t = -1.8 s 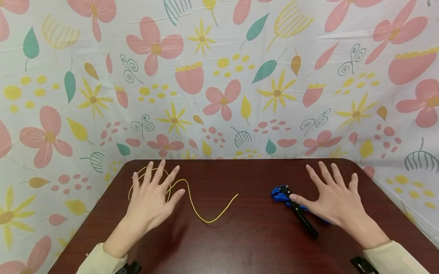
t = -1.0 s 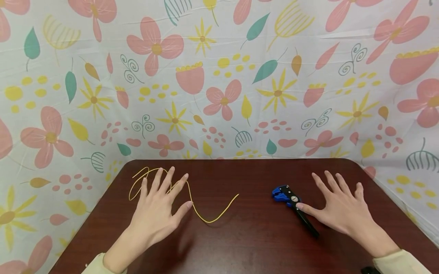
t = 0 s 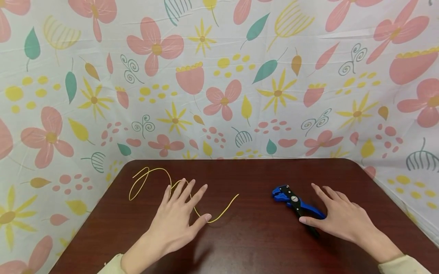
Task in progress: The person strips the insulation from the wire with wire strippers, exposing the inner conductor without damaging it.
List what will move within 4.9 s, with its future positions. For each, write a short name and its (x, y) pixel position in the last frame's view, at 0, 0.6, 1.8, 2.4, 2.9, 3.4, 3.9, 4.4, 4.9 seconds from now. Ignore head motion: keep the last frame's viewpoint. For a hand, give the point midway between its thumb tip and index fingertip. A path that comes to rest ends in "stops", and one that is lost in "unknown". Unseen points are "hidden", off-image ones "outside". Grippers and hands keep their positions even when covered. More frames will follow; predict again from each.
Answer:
blue and black wire stripper: (295, 200) (295, 200) (295, 200) (295, 200) (294, 199) (286, 201) stops
left hand: (216, 200) (220, 201) (229, 209) (234, 208) (236, 207) (237, 207) (239, 205) stops
right hand: (315, 201) (315, 206) (311, 217) (311, 216) (310, 215) (308, 214) stops

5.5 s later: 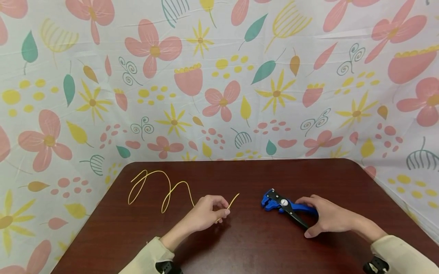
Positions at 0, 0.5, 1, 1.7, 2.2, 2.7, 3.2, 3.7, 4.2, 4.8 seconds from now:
yellow insulated wire: (173, 188) (173, 188) (173, 187) (172, 183) (172, 181) (173, 179) (172, 179) (171, 177) stops
blue and black wire stripper: (284, 203) (284, 202) (284, 203) (283, 197) (279, 199) (273, 198) (265, 198) (268, 189) (264, 187) (269, 188)
left hand: (236, 212) (236, 212) (235, 210) (233, 203) (232, 201) (231, 198) (231, 198) (229, 197) (229, 194) (231, 192)
right hand: (307, 218) (306, 217) (306, 217) (298, 210) (292, 212) (285, 213) (274, 216) (272, 205) (271, 205) (270, 200)

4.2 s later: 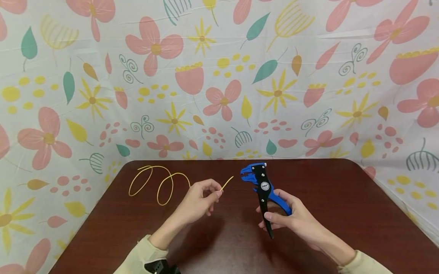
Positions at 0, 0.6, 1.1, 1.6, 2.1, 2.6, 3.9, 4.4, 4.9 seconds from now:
blue and black wire stripper: (265, 187) (270, 188) (269, 188) (271, 189) (270, 190) (269, 190) (267, 194) (264, 196) (262, 197)
right hand: (272, 205) (270, 200) (271, 200) (270, 203) (270, 203) (269, 203) (266, 208) (263, 211) (262, 213)

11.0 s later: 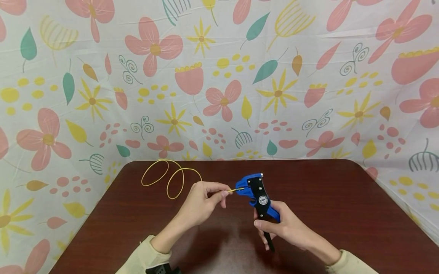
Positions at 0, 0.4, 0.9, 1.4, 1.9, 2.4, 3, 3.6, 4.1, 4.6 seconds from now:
right hand: (263, 220) (262, 220) (262, 217) (262, 217) (264, 215) (263, 211) stops

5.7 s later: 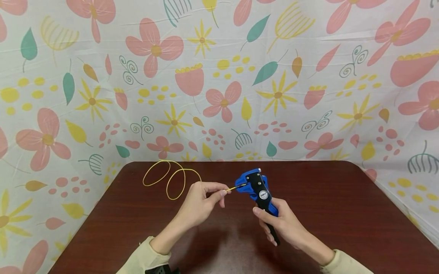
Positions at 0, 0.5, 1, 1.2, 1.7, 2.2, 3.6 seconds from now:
blue and black wire stripper: (263, 196) (264, 195) (263, 195) (263, 195) (263, 195) (274, 188) (274, 192)
left hand: (236, 192) (235, 191) (235, 192) (235, 192) (235, 192) (229, 193) (227, 193)
right hand: (262, 211) (263, 210) (262, 209) (263, 211) (263, 211) (273, 206) (277, 208)

